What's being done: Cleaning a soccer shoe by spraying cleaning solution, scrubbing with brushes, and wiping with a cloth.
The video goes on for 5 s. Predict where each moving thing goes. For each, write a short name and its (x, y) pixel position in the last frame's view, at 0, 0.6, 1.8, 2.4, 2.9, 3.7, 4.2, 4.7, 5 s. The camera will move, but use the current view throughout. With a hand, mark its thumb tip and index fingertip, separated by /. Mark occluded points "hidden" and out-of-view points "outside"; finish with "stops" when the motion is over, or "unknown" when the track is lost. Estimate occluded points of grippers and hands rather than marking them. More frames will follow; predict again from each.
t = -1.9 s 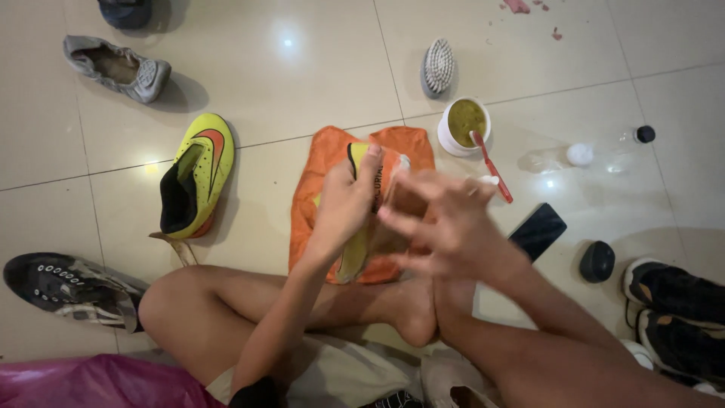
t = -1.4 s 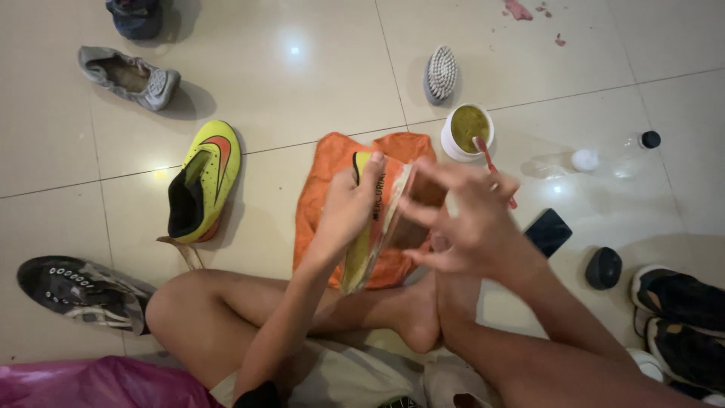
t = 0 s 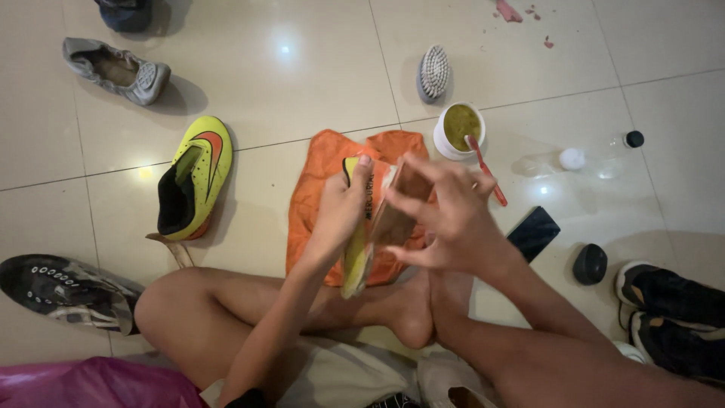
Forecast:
wooden scrub brush: (401, 206) (394, 230) (407, 208) (396, 232) (384, 234) (390, 231) (387, 231) (394, 234) (402, 215)
right hand: (384, 245)/(383, 198) (384, 263)/(379, 217) (391, 244)/(388, 200) (381, 265)/(379, 220) (376, 265)/(367, 226) (379, 261)/(370, 215) (375, 267)/(365, 223) (383, 263)/(376, 222) (391, 250)/(387, 203)

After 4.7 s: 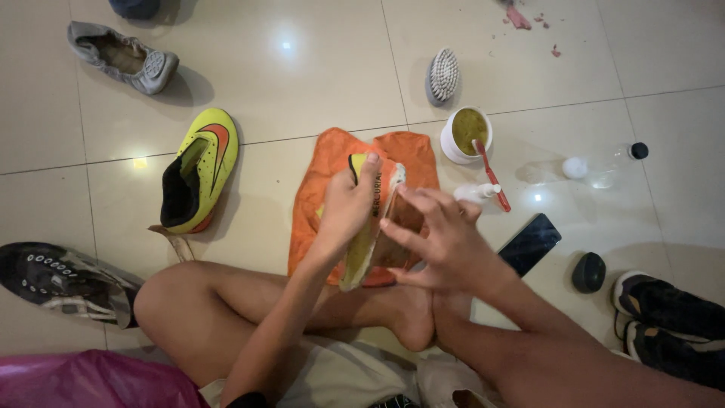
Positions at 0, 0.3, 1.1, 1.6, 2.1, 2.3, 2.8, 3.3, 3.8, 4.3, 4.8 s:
yellow and orange Mercurial soccer shoe: (367, 218) (371, 220) (374, 221) (370, 217) (366, 214) (363, 212) (356, 207) (347, 199) (336, 191) (343, 195) (368, 213)
wooden scrub brush: (399, 231) (407, 213) (417, 202) (399, 229) (389, 240) (381, 248) (372, 255) (368, 265) (365, 269) (372, 257) (401, 205)
left hand: (377, 159)/(375, 198) (381, 161)/(380, 197) (383, 158)/(378, 200) (382, 158)/(376, 199) (371, 156)/(371, 194) (365, 149)/(368, 186) (344, 141)/(348, 172) (323, 134)/(337, 161) (300, 130)/(317, 153) (312, 131)/(331, 155) (357, 144)/(367, 176)
right hand: (387, 261)/(382, 219) (395, 248)/(394, 201) (400, 236)/(403, 189) (383, 257)/(382, 216) (374, 271)/(369, 231) (371, 277)/(362, 238) (369, 289)/(357, 255) (367, 294)/(353, 266) (366, 296)/(352, 268) (371, 287)/(356, 261) (387, 243)/(383, 197)

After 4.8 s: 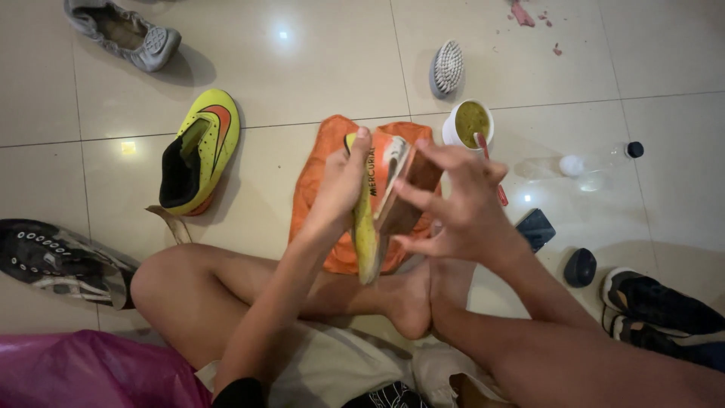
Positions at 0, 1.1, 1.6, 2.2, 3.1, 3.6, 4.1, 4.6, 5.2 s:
yellow and orange Mercurial soccer shoe: (373, 201) (382, 179) (385, 183) (382, 185) (371, 183) (370, 183) (374, 177) (379, 175) (372, 179)
wooden scrub brush: (408, 193) (444, 161) (450, 166) (433, 201) (435, 187) (436, 177) (442, 173) (445, 172) (426, 195)
left hand: (365, 131)/(372, 164) (387, 158)/(378, 192) (390, 172)/(378, 203) (398, 191)/(387, 202) (377, 189)/(361, 202) (376, 191)/(358, 203) (377, 173)/(361, 192) (385, 173)/(370, 193) (377, 182)/(357, 199)
right hand: (391, 231)/(391, 184) (435, 217)/(439, 134) (435, 224)/(444, 137) (426, 268)/(430, 177) (430, 254)/(432, 166) (427, 246)/(439, 160) (413, 237)/(436, 164) (416, 232)/(444, 160) (417, 261)/(425, 177)

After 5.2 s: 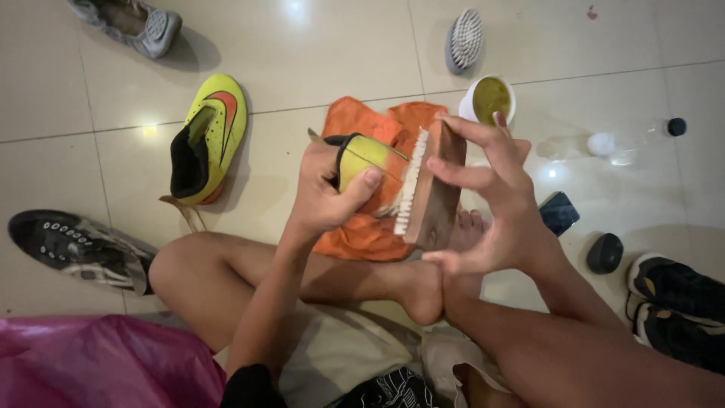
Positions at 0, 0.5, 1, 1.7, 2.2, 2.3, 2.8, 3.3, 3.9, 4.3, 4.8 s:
yellow and orange Mercurial soccer shoe: (372, 171) (365, 172) (375, 176) (371, 190) (375, 189) (373, 188) (374, 186) (379, 184) (368, 169) (365, 173) (376, 177)
wooden scrub brush: (431, 186) (432, 191) (441, 188) (436, 182) (437, 192) (438, 196) (437, 188) (438, 178) (419, 191) (418, 195) (433, 174)
left hand: (377, 175)/(357, 192) (365, 179)/(351, 192) (378, 183)/(362, 193) (374, 201)/(355, 208) (382, 206)/(374, 207) (380, 205)/(371, 208) (380, 202)/(371, 206) (389, 196)/(379, 201) (384, 164)/(368, 194) (373, 163)/(357, 194) (384, 170)/(364, 196)
right hand: (422, 255)/(428, 168) (440, 248)/(437, 159) (451, 241)/(440, 155) (455, 240)/(439, 154) (442, 249)/(438, 159) (438, 257)/(438, 161) (435, 248)/(436, 159) (421, 241)/(439, 153) (404, 257)/(419, 174) (404, 262)/(414, 178) (425, 244)/(431, 154)

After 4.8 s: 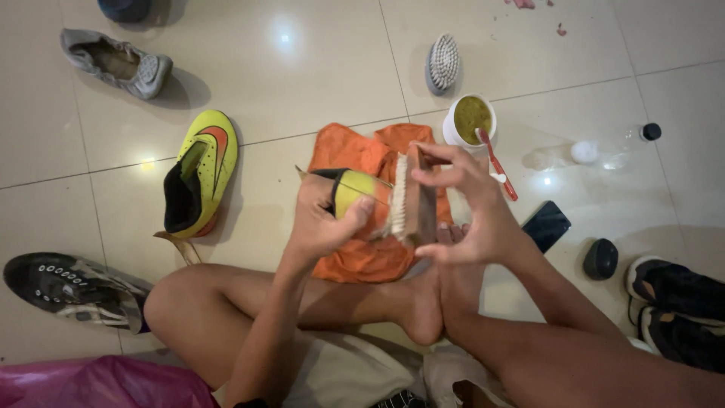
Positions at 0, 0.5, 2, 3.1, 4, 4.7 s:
yellow and orange Mercurial soccer shoe: (360, 202) (357, 203) (359, 196) (352, 215) (358, 212) (370, 186)
wooden scrub brush: (413, 196) (414, 188) (413, 184) (392, 213) (410, 217) (455, 175)
left hand: (367, 195)/(350, 221) (364, 195)/(350, 221) (371, 182)/(361, 217) (348, 167)/(355, 194) (348, 157)/(345, 191) (402, 221)/(366, 226)
right hand: (412, 263)/(410, 177) (408, 254)/(411, 171) (397, 245)/(404, 176) (385, 253)/(382, 212) (396, 253)/(398, 215) (494, 177)/(465, 152)

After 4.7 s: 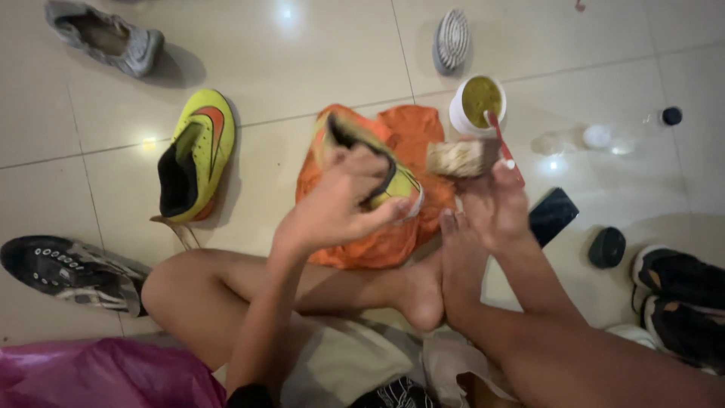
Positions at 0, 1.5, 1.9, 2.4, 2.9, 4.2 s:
yellow and orange Mercurial soccer shoe: (372, 168) (263, 216) (259, 225) (248, 240) (280, 250) (328, 258)
wooden scrub brush: (461, 158) (387, 113) stops
orange cloth: (369, 193) (369, 193) (359, 212) (391, 247) (394, 184) (352, 205)
left hand: (404, 205)/(366, 209) (189, 191)/(217, 165) (177, 209)/(205, 178) (171, 223)/(203, 193) (233, 219)/(263, 213) (308, 221)/(325, 216)
right hand: (501, 160)/(472, 134) (445, 93)/(423, 97) (348, 219)/(345, 167) (374, 296)/(383, 268) (410, 188)/(394, 180) (377, 243)/(331, 193)

